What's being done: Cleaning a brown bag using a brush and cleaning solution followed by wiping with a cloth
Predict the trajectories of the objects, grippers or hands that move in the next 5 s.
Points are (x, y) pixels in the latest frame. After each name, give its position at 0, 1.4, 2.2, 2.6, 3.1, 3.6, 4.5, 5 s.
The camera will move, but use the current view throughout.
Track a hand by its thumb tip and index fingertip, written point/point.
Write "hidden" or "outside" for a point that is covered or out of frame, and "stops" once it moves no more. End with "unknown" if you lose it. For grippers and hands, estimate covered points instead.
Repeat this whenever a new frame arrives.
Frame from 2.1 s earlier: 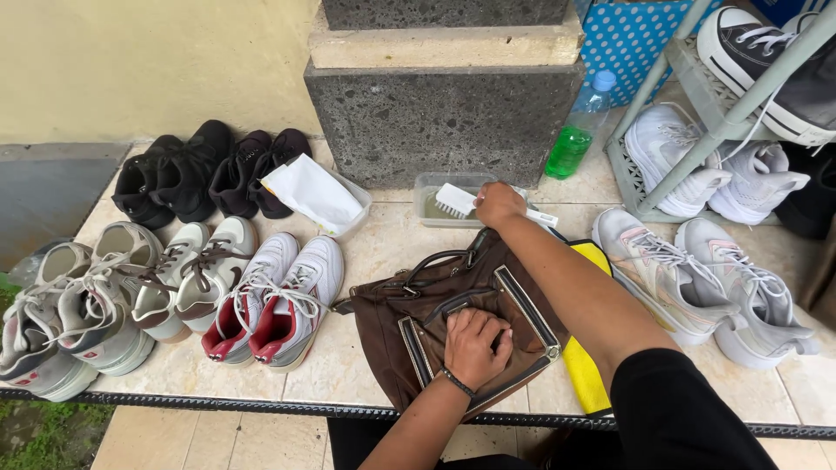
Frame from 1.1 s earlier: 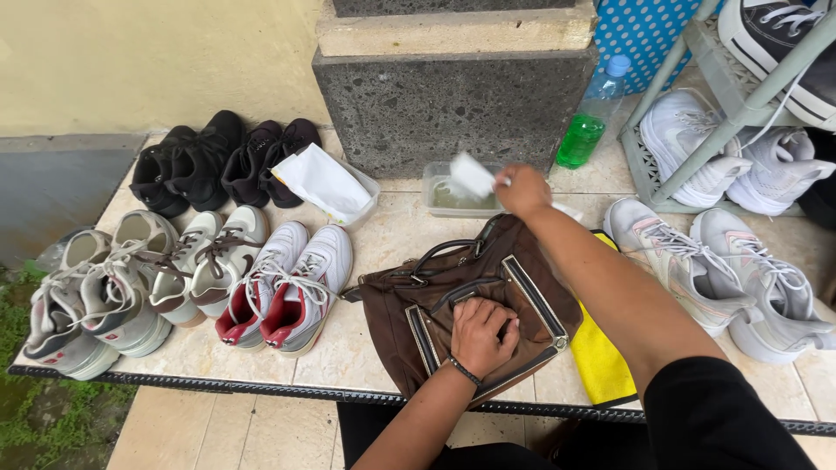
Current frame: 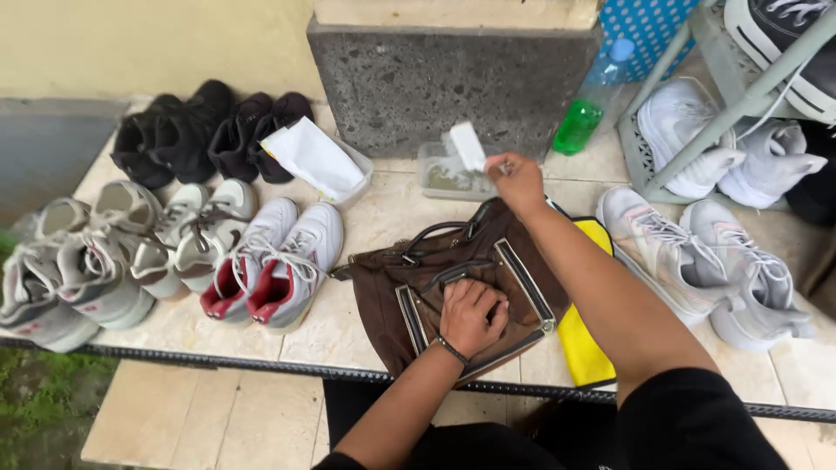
white scrub brush: (494, 162) (545, 356) (541, 307) (540, 348) (541, 342) (525, 326) (521, 314) (520, 303)
left hand: (503, 303)/(500, 303) (448, 247)/(446, 252) (475, 252)/(468, 250) (469, 244)/(465, 245) (462, 246)/(464, 241) (460, 247)/(460, 238) (458, 242)/(459, 234) (459, 240)/(460, 232)
right hand: (490, 166)/(487, 161) (541, 357)/(531, 334) (549, 317)/(540, 286) (539, 353)/(529, 326) (544, 351)/(529, 322) (525, 337)/(513, 306) (533, 320)/(514, 298) (529, 311)/(513, 287)

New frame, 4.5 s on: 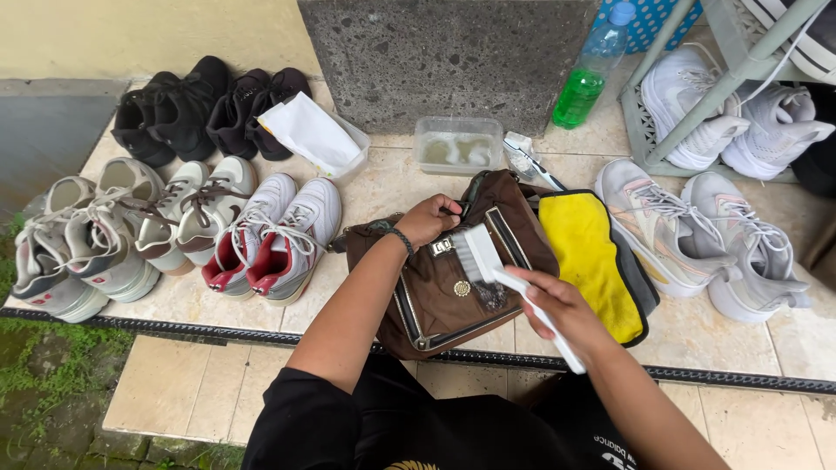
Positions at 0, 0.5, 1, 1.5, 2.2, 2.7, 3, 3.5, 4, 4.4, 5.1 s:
white scrub brush: (519, 287) (518, 277) (519, 281) (533, 274) (568, 317) (556, 321) (528, 289) (520, 311) (517, 323) (552, 303) (557, 301)
left hand: (458, 218)/(459, 210) (459, 216)/(460, 209) (459, 216)/(458, 208) (456, 213)/(455, 208) (454, 215)/(452, 210) (456, 215)/(455, 212) (455, 214)/(455, 211) (456, 214)/(453, 211) (454, 215)/(452, 210) (471, 226)/(455, 214) (459, 237)/(453, 222)
right hand: (530, 293)/(511, 271) (526, 284)/(511, 261) (528, 292)/(513, 265) (540, 283)/(525, 258) (578, 321)/(558, 302) (559, 333)/(547, 302) (527, 308)/(523, 269) (521, 323)/(512, 283) (526, 329)/(507, 303) (568, 312)/(550, 293) (568, 313)/(557, 297)

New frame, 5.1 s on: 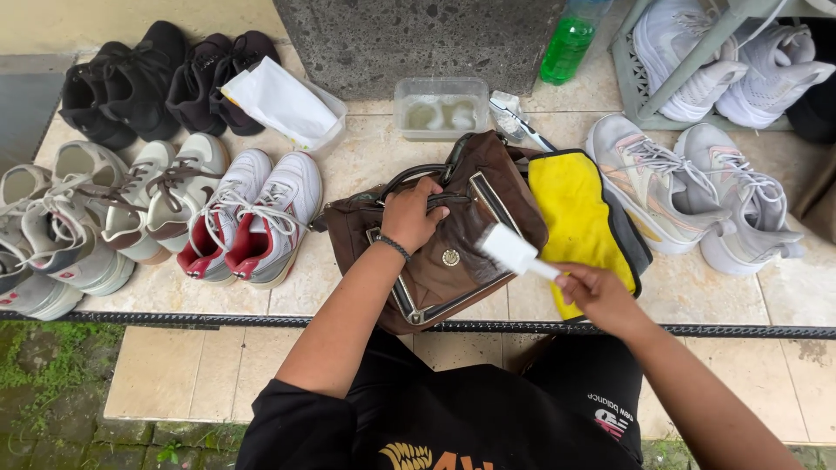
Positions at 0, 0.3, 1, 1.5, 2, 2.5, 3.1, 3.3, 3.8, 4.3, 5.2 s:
white scrub brush: (547, 272) (524, 274) (516, 258) (500, 264) (490, 266) (553, 255) (521, 238) (505, 216) (475, 228) (515, 205) (498, 246)
left hand: (445, 211)/(438, 195) (446, 210)/(439, 194) (450, 271)/(443, 239) (453, 282)/(439, 253) (452, 281)/(436, 255) (406, 238)/(400, 225) (405, 230)/(393, 224) (428, 268)/(401, 253) (401, 261)/(401, 267) (407, 257)/(395, 252) (405, 253)/(399, 254)
right hand: (559, 283)/(548, 267) (542, 289)/(533, 276) (528, 277)/(518, 237) (509, 283)/(494, 244) (496, 283)/(486, 246) (569, 272)/(547, 269) (537, 247)/(527, 233) (522, 227)/(521, 216) (471, 244)/(472, 234) (512, 210)/(514, 204) (486, 263)/(486, 249)

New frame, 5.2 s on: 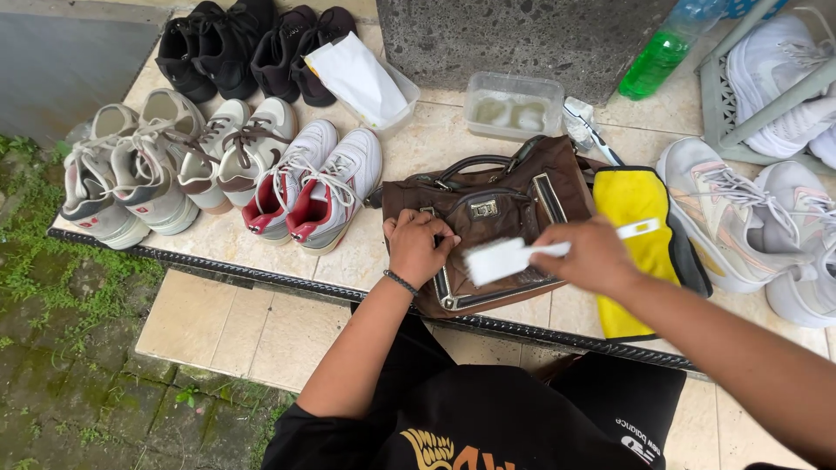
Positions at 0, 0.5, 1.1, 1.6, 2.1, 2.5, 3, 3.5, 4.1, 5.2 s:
white scrub brush: (551, 249) (557, 268) (568, 228) (530, 245) (563, 113) (541, 112) (546, 107) (546, 92) (521, 234) (567, 214)
left hand: (454, 241)/(448, 241) (465, 287)/(448, 281) (456, 281)/(449, 287) (452, 281)/(451, 288) (447, 281)/(442, 287) (441, 283)/(439, 286) (442, 283)/(442, 284) (449, 284)/(443, 284) (446, 283)/(441, 284) (456, 255)/(449, 250)
right hand: (537, 264)/(538, 250) (540, 277)/(544, 267) (550, 238)/(557, 225) (514, 255)/(518, 245) (564, 124)/(567, 108) (543, 118)/(542, 110) (549, 116)/(544, 104) (553, 97)/(552, 93) (508, 251)/(510, 239) (565, 216)/(566, 211)

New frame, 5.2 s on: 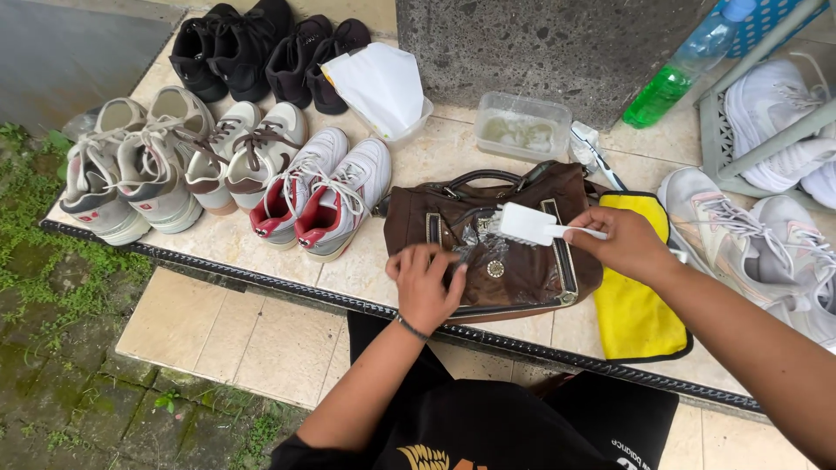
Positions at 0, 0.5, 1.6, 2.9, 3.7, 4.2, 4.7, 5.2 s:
white scrub brush: (572, 232) (554, 268) (548, 310) (541, 267) (536, 273) (561, 289) (584, 277) (554, 298)
left hand: (463, 267)/(456, 262) (463, 244)/(456, 249) (457, 240)/(454, 248) (474, 210)/(467, 210) (473, 215)/(465, 211) (471, 217)/(464, 210) (462, 291)/(460, 273) (456, 283)/(452, 281)
right hand: (571, 235)/(571, 229) (551, 280)/(549, 248) (550, 315)/(528, 294) (542, 280)/(520, 264) (532, 288)/(512, 270) (555, 300)/(533, 288) (570, 290)/(555, 279) (539, 305)/(524, 297)

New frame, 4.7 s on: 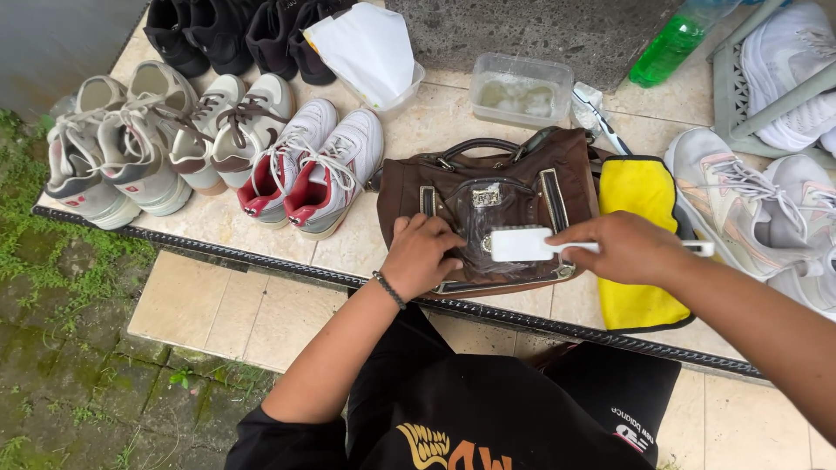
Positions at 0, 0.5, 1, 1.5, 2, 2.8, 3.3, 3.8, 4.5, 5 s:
white scrub brush: (585, 245) (554, 269) (556, 271) (582, 264) (593, 255) (573, 259) (577, 260) (595, 240) (538, 258) (527, 252)
left hand: (461, 264)/(459, 246) (455, 256)/(451, 254) (447, 258)/(447, 246) (445, 261)/(443, 251) (442, 255)/(443, 249) (446, 246)/(450, 240) (441, 243)/(450, 240) (444, 244)/(450, 240) (454, 266)/(446, 270) (447, 268)/(432, 259)
right hand: (571, 260)/(555, 249) (538, 275)/(523, 268) (544, 279)/(529, 272) (564, 273)/(548, 269) (573, 265)/(558, 259) (558, 270)/(541, 261) (558, 269)/(542, 262) (582, 254)/(565, 241) (543, 269)/(522, 243) (528, 264)/(505, 242)

